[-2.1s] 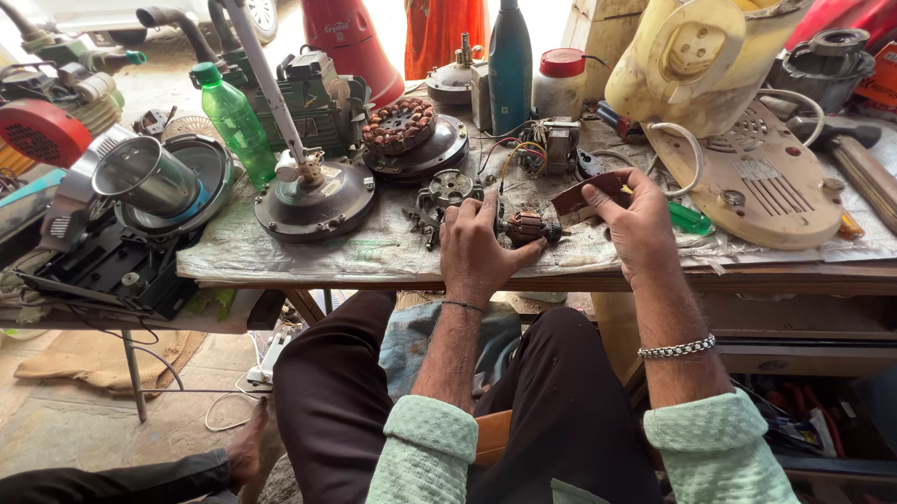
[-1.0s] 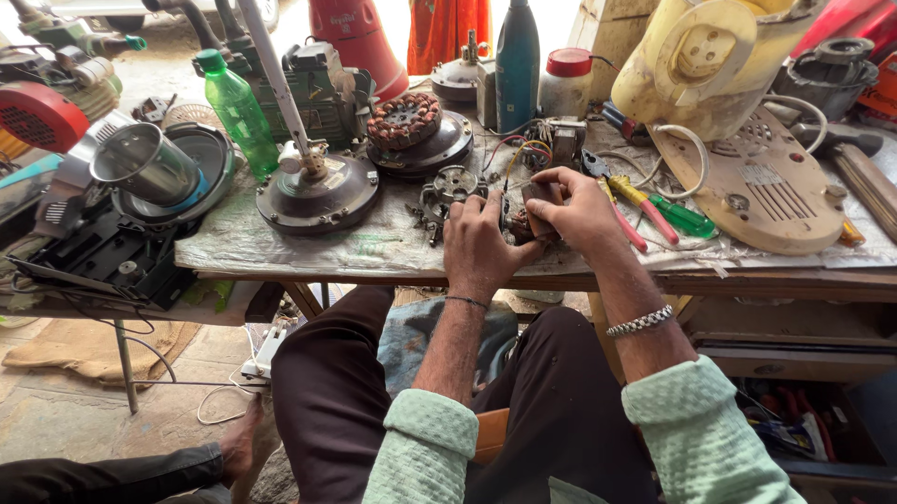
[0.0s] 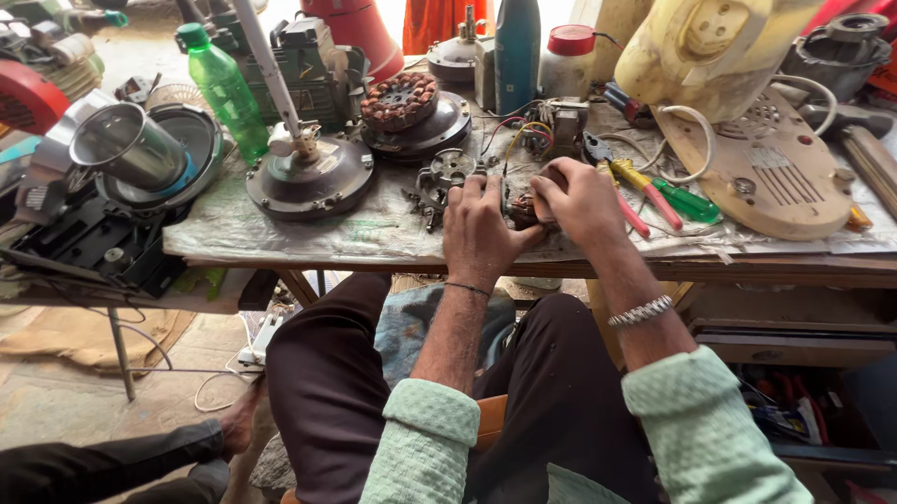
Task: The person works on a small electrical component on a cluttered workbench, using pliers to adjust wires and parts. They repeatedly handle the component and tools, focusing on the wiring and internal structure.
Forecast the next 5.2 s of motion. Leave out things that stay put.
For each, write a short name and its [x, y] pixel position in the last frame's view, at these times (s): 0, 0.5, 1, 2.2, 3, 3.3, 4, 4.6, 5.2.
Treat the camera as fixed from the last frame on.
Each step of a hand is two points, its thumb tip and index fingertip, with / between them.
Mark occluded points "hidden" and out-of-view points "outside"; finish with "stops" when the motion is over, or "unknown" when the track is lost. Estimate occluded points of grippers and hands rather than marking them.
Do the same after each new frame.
right hand: [532, 176]/[544, 170] [530, 174]/[542, 180] [525, 170]/[533, 173] [526, 170]/[533, 171] [528, 174]/[535, 174] [529, 174]/[535, 177] [533, 180]/[542, 181] [517, 173]/[522, 167] [534, 182]/[542, 183]

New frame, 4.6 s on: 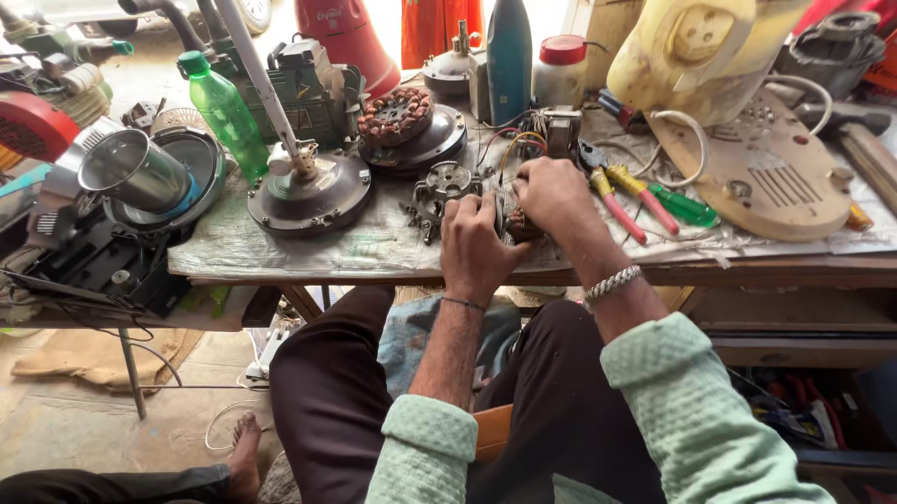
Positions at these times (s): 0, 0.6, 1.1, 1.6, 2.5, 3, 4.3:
right hand: [515, 182]/[521, 176] [532, 191]/[541, 191] [525, 182]/[535, 182] [524, 182]/[534, 186] [526, 177]/[535, 179] [546, 175]/[554, 172] [582, 179]/[580, 155]

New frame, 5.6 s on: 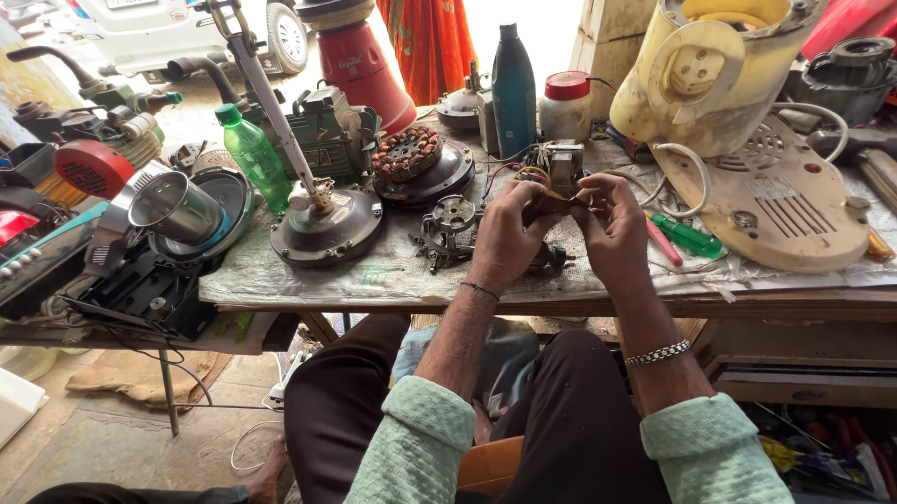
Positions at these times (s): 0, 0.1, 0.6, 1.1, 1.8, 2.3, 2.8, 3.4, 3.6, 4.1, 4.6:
brown sandpaper piece: [556, 203] [560, 203] [556, 206] [552, 200] [558, 202] [559, 205] [542, 204] [576, 195] [570, 203] [560, 215] [559, 222]
left hand: [558, 217]/[546, 192] [563, 219]/[549, 194] [563, 221]/[536, 188] [535, 217]/[535, 178] [539, 206]/[539, 193] [545, 214]/[539, 186] [531, 200]/[512, 176] [550, 240]/[527, 187] [520, 277]/[508, 215] [531, 272]/[508, 227] [533, 273]/[506, 223]
right hand: [573, 210]/[582, 182] [577, 207]/[584, 183] [570, 206]/[568, 197] [557, 228]/[563, 208] [561, 215]/[559, 197] [575, 206]/[580, 194] [552, 222]/[546, 176] [576, 203]/[586, 167] [572, 208]/[575, 169] [564, 209]/[554, 193] [563, 211]/[552, 202]

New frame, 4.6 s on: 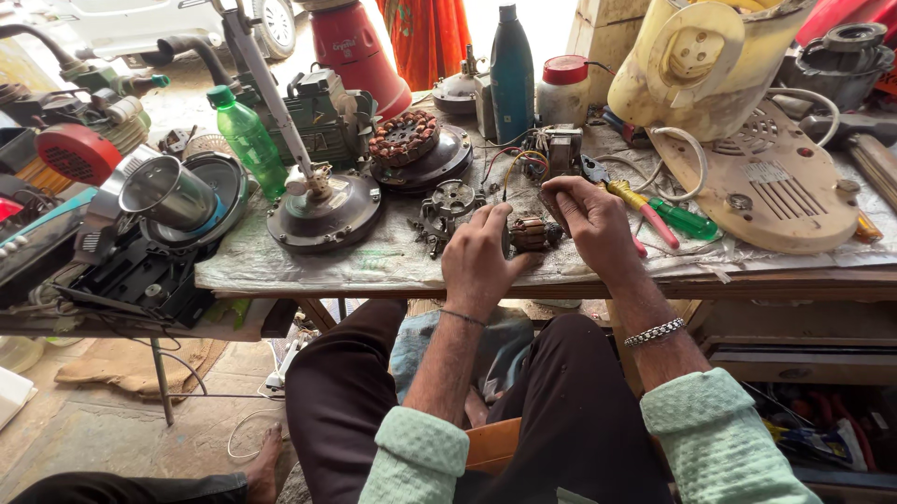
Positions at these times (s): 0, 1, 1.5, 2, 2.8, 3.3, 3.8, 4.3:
left hand: [530, 258]/[503, 209] [528, 252]/[506, 201] [529, 248]/[512, 209] [535, 243]/[507, 223] [542, 245]/[494, 199] [537, 235]/[502, 214] [549, 241]/[498, 214] [542, 244]/[499, 212]
right hand: [559, 197]/[549, 188] [539, 201]/[545, 185] [535, 207]/[539, 208] [527, 202]/[536, 210] [532, 202]/[540, 208] [538, 211]/[546, 218] [536, 204]/[545, 211] [536, 197]/[544, 203]

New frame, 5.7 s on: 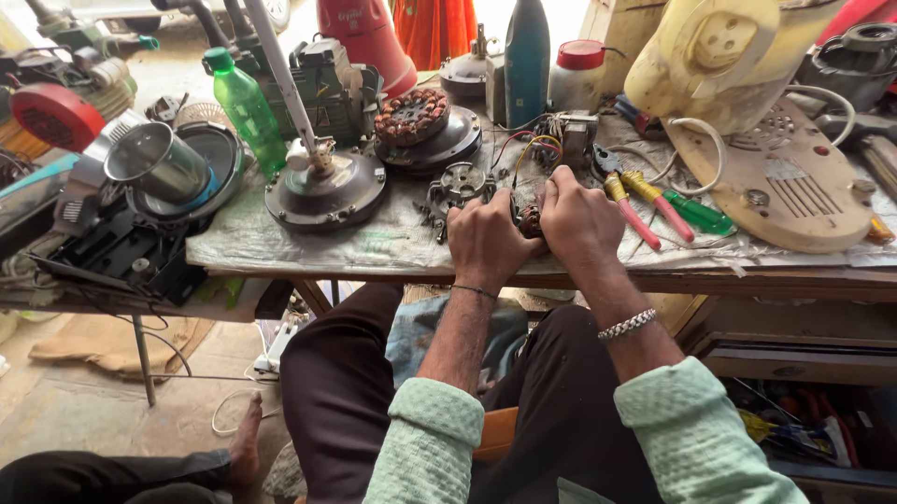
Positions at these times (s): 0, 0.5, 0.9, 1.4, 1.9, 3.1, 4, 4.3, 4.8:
brown sandpaper piece: hidden hidden hidden hidden hidden [610, 194] [544, 211] stops
left hand: [545, 231]/[510, 208] [551, 229]/[510, 206] [550, 233]/[510, 200] [544, 238]/[512, 210] [547, 239]/[510, 180] [563, 249]/[516, 195] [566, 242]/[515, 187] [558, 229]/[517, 196] [554, 222]/[510, 188]
right hand: [548, 184]/[559, 190] [535, 194]/[544, 196] [539, 186]/[545, 191] [552, 195]/[555, 201] [559, 193]/[561, 198] [600, 204]/[607, 185] [553, 199]/[550, 186] [547, 208]/[543, 191] [540, 201]/[545, 197]

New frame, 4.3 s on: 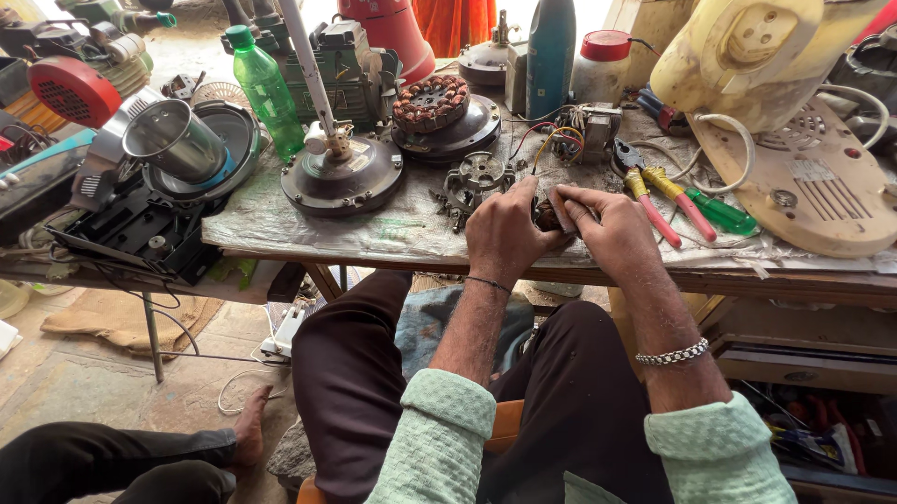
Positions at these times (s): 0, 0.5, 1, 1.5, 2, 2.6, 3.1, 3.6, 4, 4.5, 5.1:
left hand: [573, 223]/[532, 189] [569, 217]/[525, 180] [567, 220]/[530, 198] [551, 217]/[524, 194] [556, 219]/[524, 197] [553, 211]/[519, 194] [558, 207]/[522, 191] [544, 228]/[520, 172] [552, 221]/[518, 176] [556, 221]/[516, 172] [551, 222]/[524, 183]
right hand: [563, 202]/[559, 184] [555, 195]/[560, 191] [553, 192]/[557, 186] [547, 187]/[556, 172] [549, 197]/[556, 176] [551, 207]/[559, 180] [551, 222]/[561, 191] [548, 186]/[550, 169] [550, 197]/[554, 179] [545, 188]/[550, 173] [554, 207]/[565, 179]

